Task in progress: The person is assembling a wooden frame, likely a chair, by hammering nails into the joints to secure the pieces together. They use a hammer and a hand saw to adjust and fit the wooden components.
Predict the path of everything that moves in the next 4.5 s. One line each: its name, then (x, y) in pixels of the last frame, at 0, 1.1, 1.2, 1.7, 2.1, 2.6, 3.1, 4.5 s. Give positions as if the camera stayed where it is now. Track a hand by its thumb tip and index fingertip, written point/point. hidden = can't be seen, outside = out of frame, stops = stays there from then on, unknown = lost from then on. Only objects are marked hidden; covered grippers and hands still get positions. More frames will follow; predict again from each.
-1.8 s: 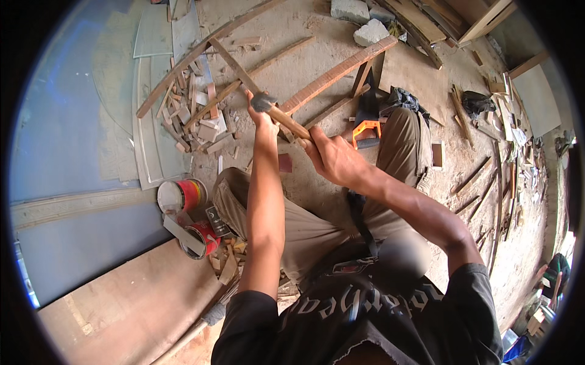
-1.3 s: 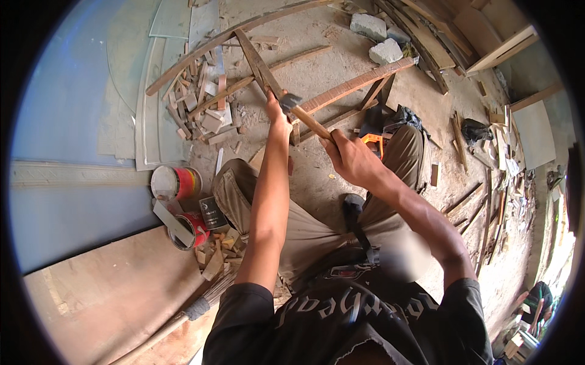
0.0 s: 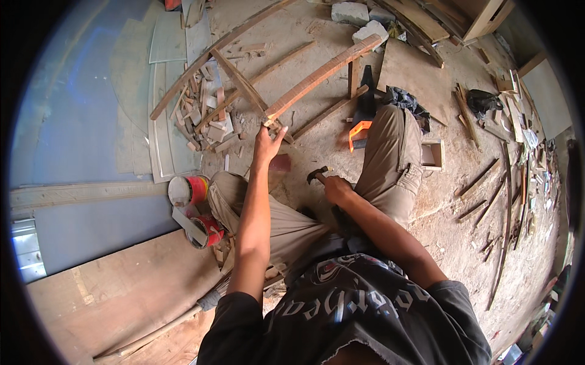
wooden chair frame: (265, 91) (242, 90) (236, 88) (233, 48) (264, 47) (270, 51) (261, 47) (260, 47)
left hand: (280, 125)/(273, 120) (227, 139)/(227, 140) (228, 137)/(228, 138) (188, 82)/(198, 82) (212, 77)/(225, 81) (218, 84)/(228, 86) (205, 79)/(214, 79) (242, 64)/(241, 61)
right hand: (328, 188)/(317, 171) (247, 69)/(256, 69) (246, 60)/(255, 61) (298, 5)/(305, 15) (322, 18)/(323, 25) (322, 24)/(325, 31) (316, 20)/(317, 30) (354, 59)/(353, 57)

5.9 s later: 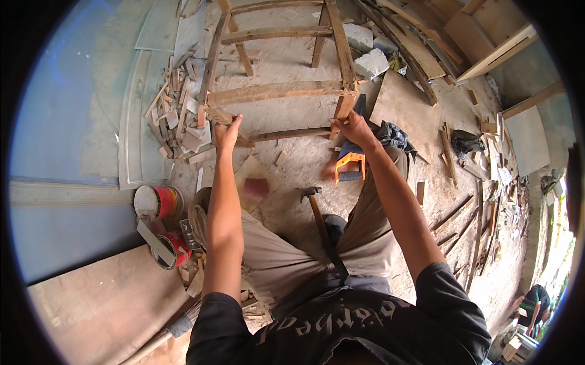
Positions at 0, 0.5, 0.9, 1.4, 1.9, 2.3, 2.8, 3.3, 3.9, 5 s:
wooden chair frame: (279, 64) (279, 64) (281, 62) (279, 64) (286, 71) (288, 72) (272, 55) (271, 41) (256, 47) (258, 55)
left hand: (242, 118)/(238, 121) (242, 134)/(227, 127) (242, 127)/(230, 117) (238, 118)/(238, 124) (235, 120)/(233, 120) (237, 120)/(235, 119) (216, 100)/(214, 102) (281, 122)/(274, 112) (247, 130)/(250, 129) (284, 26)/(279, 16)
right hand: (332, 122)/(340, 115) (331, 129)/(336, 123) (332, 130)/(338, 117) (329, 121)/(336, 121) (335, 122)/(337, 125) (336, 128)/(339, 130) (302, 123)/(306, 121) (273, 142)/(279, 129) (342, 22)/(332, 29) (338, 69)/(341, 74)

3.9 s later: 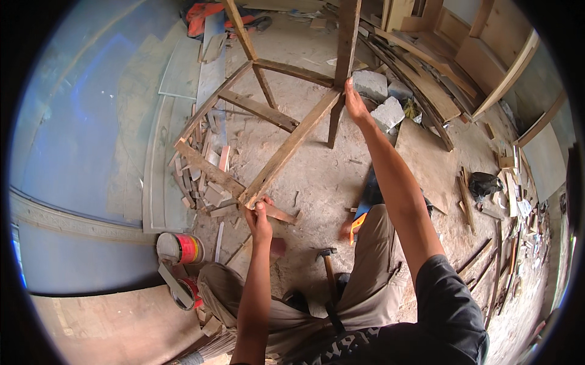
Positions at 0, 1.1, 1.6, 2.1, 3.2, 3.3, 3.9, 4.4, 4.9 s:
wooden chair frame: (265, 114) (267, 124) (275, 124) (275, 118) (272, 118) (281, 119) (272, 115) (266, 110) (266, 114)
claw hammer with wooden handle: (328, 266) (328, 266) (330, 266) (347, 207) (341, 119) (349, 122) (327, 219) (328, 227) (328, 227)
left hand: (258, 203)/(263, 198) (290, 93)/(285, 80) (309, 85)/(312, 59) (320, 86)/(320, 73) (318, 85)/(319, 71) (318, 84)/(319, 70) (327, 105)/(314, 92) (327, 121)/(316, 108) (326, 122)/(315, 110)
right hand: (349, 79)/(341, 85) (349, 129)/(352, 133) (327, 272)/(334, 270) (352, 217)/(343, 224) (352, 132)/(339, 143) (352, 133)/(341, 146) (331, 234)/(339, 235) (337, 129)/(353, 114) (338, 128)/(346, 115)

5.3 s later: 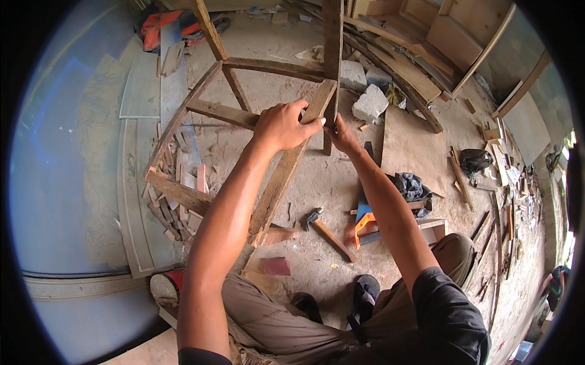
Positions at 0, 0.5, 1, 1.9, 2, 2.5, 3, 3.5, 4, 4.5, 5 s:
wooden chair frame: (245, 123) (244, 123) (253, 114) (252, 126) (245, 130) (244, 130) (245, 129) (248, 126) (245, 130) (241, 143) (244, 134)
claw hammer with wooden handle: (330, 235) (330, 235) (330, 235) (343, 205) (367, 175) (363, 66) (357, 77) (367, 75) (362, 78) (347, 200) (326, 241)
left hand: (320, 125)/(305, 112) (318, 125)/(319, 98) (312, 128)/(310, 94) (328, 102)/(306, 69) (328, 102)/(306, 70) (328, 100)/(307, 67) (328, 98)/(307, 66) (326, 98)/(307, 67) (323, 95)/(305, 69) (323, 115)/(298, 69) (285, 181)/(268, 174)
right hand: (324, 128)/(329, 117) (323, 129)/(328, 118) (322, 134)/(323, 121) (339, 206)/(339, 215) (366, 170)/(361, 186) (379, 69)/(379, 82) (369, 74)/(369, 89) (370, 73)/(369, 84) (366, 81)/(363, 88) (347, 206)/(349, 194) (330, 238)/(334, 227)

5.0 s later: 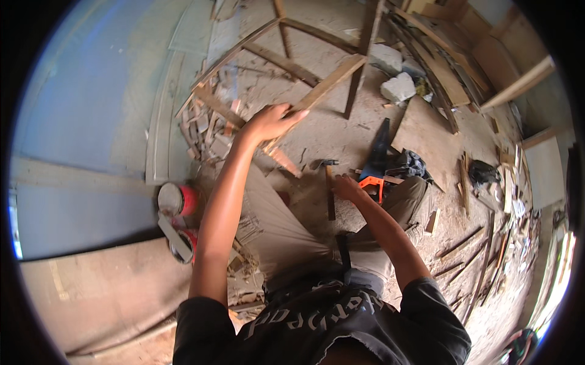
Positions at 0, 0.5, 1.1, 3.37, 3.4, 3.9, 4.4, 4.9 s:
wooden chair frame: (285, 73) (290, 74) (288, 74) (288, 74) (288, 74) (288, 74) (288, 74) (272, 94)
narrow wooden slat: (462, 243) (462, 243) (462, 243) (439, 169) (433, 170) (333, 184) (330, 148) (327, 148)
left hand: (308, 110)/(297, 107) (309, 113)/(296, 94) (320, 126)/(322, 115) (337, 182)/(333, 165) (331, 184)/(327, 166) (267, 208)/(264, 198) (289, 179)/(276, 159) (298, 172)/(294, 162)
right hand: (334, 190)/(340, 182) (328, 167)/(334, 164) (356, 149)/(360, 153) (434, 202)/(423, 198) (421, 202)/(410, 199) (323, 199)/(324, 201) (311, 174)/(313, 171) (307, 172)/(308, 168)

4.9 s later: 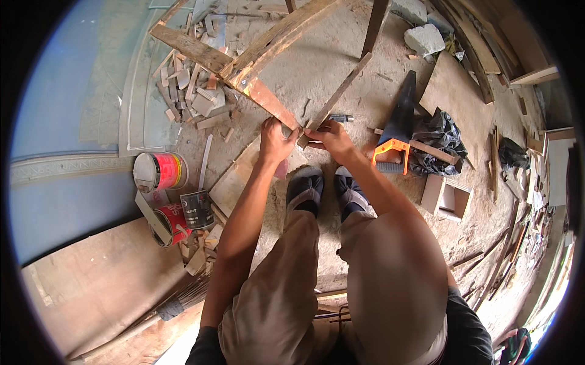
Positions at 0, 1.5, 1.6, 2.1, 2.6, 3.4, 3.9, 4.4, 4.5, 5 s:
wooden chair frame: (261, 32) (270, 38) (268, 40) (265, 49) (267, 44) (268, 46) (266, 45) (264, 49) stops
narrow wooden slat: (335, 99) (338, 110) (341, 111) (345, 97) (335, 92) stops
left hand: (296, 130)/(291, 117) (306, 155)/(310, 157) (308, 158)/(311, 159) (310, 148)/(311, 143) (298, 150)/(302, 152) (297, 147)/(300, 146) (295, 146)/(299, 148) (297, 145)/(300, 146) (297, 144)/(301, 145) (292, 141)/(297, 143)
right hand: (308, 130)/(310, 125) (367, 49)/(387, 36) (364, 43)/(377, 36) (373, 42)/(380, 35) (373, 42)/(380, 37) (374, 41)/(379, 36) (372, 40)/(378, 36) (350, 60)/(356, 71) (347, 64)/(348, 74) (348, 64)/(346, 72)

